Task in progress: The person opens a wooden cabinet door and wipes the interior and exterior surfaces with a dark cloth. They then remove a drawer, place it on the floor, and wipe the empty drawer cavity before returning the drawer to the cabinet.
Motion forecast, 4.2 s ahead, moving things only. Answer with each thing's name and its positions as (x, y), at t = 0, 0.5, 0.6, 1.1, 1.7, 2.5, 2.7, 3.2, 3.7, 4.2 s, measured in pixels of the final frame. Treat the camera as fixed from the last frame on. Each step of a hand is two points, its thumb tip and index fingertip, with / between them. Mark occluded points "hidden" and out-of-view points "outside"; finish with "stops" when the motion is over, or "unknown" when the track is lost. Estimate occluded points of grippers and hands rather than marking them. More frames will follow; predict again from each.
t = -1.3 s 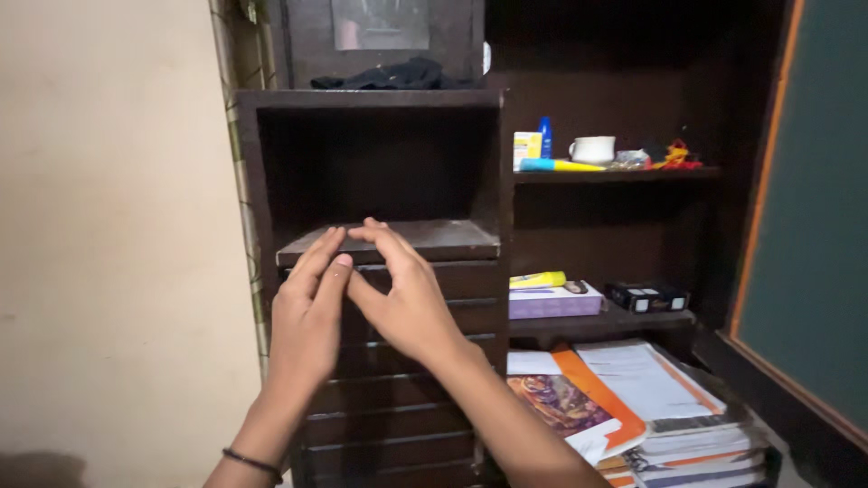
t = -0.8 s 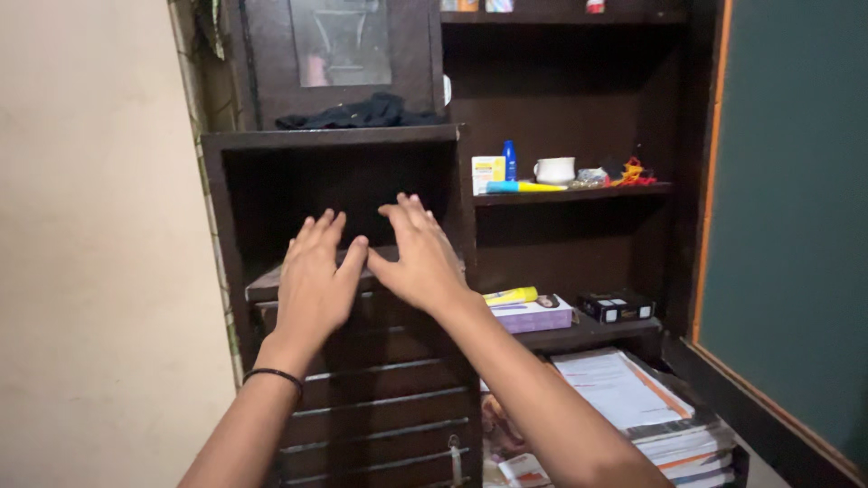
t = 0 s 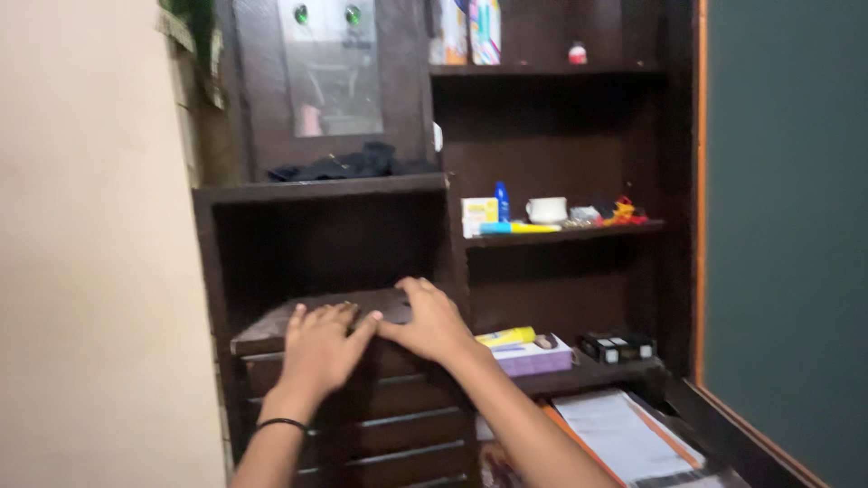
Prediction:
dark cloth: (347, 164) (347, 164) (347, 164) (383, 164) (317, 138) (374, 289) (375, 283) hidden hidden hidden
left hand: (372, 319)/(351, 306) (340, 249)/(317, 226) (326, 221)/(300, 198) (310, 168)/(287, 166) (298, 172)/(290, 138) (372, 308)/(370, 312) (373, 296)/(376, 302) (380, 289)/(380, 292) (345, 285)/(331, 296) (313, 282)/(306, 278)
right hand: (377, 323)/(398, 287) (345, 243)/(341, 201) (332, 206)/(333, 164) (313, 166)/(343, 148) (304, 149)/(327, 131) (379, 308)/(378, 269) (376, 296)/(386, 272) (389, 292)/(400, 258) (376, 293)/(383, 295) (313, 296)/(304, 296)

